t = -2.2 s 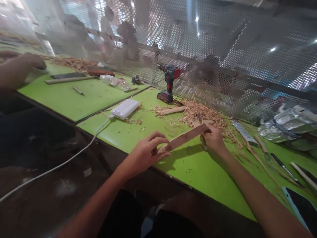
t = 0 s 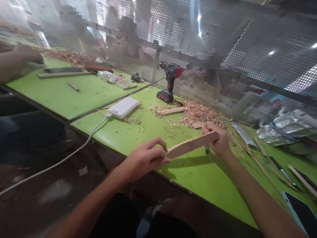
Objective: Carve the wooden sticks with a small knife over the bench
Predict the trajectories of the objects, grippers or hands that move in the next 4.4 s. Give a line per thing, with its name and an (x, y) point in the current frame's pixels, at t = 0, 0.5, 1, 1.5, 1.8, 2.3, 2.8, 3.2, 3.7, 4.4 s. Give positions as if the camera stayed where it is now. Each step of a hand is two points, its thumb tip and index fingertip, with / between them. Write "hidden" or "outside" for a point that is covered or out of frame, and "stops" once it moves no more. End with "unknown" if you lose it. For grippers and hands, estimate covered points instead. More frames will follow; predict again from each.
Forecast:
flat wooden stick: (192, 145) (193, 144) (193, 146) (188, 145) (186, 130) (181, 125) (176, 124) (178, 127) stops
small carving knife: (206, 131) (206, 131) (205, 131) (211, 125) (216, 134) (189, 132) (178, 132) (179, 135) (178, 136) (182, 134)
left hand: (167, 159)/(162, 162) (169, 159)/(161, 162) (168, 157)/(161, 162) (173, 151)/(169, 146) (177, 141)/(172, 138) (181, 140)/(175, 134) (176, 141)/(171, 131) (176, 144)/(172, 132) stops
right hand: (203, 128)/(209, 138) (202, 127)/(210, 137) (202, 127)/(209, 138) (209, 123)/(207, 130) (224, 119)/(215, 127) (190, 133)/(194, 141) (179, 131)/(180, 139) (179, 135)/(179, 142) (179, 136)/(177, 140) (185, 134)/(182, 139)

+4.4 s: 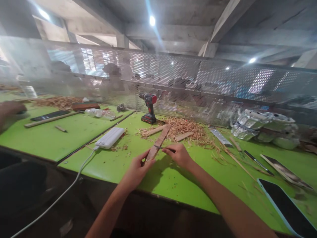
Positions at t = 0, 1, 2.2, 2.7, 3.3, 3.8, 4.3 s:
small carving knife: (163, 148) (171, 142) (163, 151) (164, 150) (166, 148) (158, 151) (161, 151)

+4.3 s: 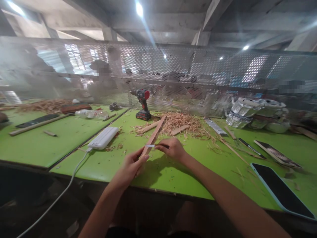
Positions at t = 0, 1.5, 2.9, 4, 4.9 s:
small carving knife: (157, 146) (156, 145) (178, 128) (165, 137) (158, 143)
right hand: (153, 147)/(156, 149) (155, 145)/(161, 148) (174, 128)/(176, 136) (163, 137)/(168, 144) (156, 145)/(161, 149)

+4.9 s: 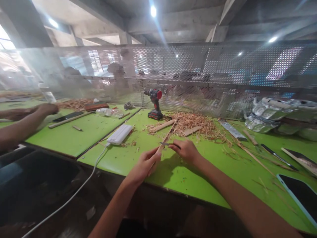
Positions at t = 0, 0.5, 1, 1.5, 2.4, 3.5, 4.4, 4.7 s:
small carving knife: (169, 144) (171, 145) (173, 143) (186, 131) (191, 127) (183, 133) (171, 144) (171, 144)
right hand: (168, 145)/(172, 150) (169, 144)/(173, 147) (170, 143)/(175, 145) (186, 130)/(188, 137) (191, 125)/(195, 134) (180, 133)/(182, 140) (169, 144)/(175, 147) (170, 143)/(175, 146)

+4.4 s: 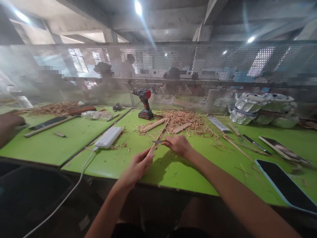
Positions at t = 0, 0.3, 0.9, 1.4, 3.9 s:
flat wooden stick: (158, 139) (158, 139) (159, 139) (159, 138) (153, 130)
small carving knife: (162, 141) (162, 141) (168, 136) (169, 135) (143, 138)
left hand: (157, 153)/(159, 150) (157, 152)/(159, 149) (157, 153)/(159, 149) (158, 152)/(160, 148) (148, 155)/(147, 151)
right hand: (160, 141)/(166, 144) (160, 141)/(166, 143) (164, 137)/(169, 140) (169, 134)/(172, 137) (141, 150)/(139, 154)

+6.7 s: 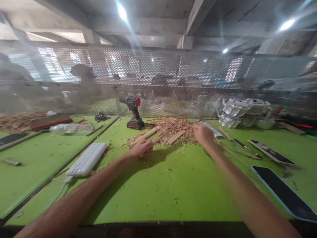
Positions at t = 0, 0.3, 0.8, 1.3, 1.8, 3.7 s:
small carving knife: (194, 127) (184, 127) (177, 131) (183, 126) (173, 133) (185, 129)
left hand: (156, 141)/(150, 148) (157, 141)/(151, 148) (159, 143)/(155, 149) (157, 140)/(151, 147) (161, 143)/(159, 148) (159, 141)/(153, 148)
right hand: (191, 127)/(189, 127) (182, 127)/(181, 127) (174, 133)/(173, 132) (183, 126)/(183, 126) (172, 134)/(171, 134) (186, 127)/(186, 131)

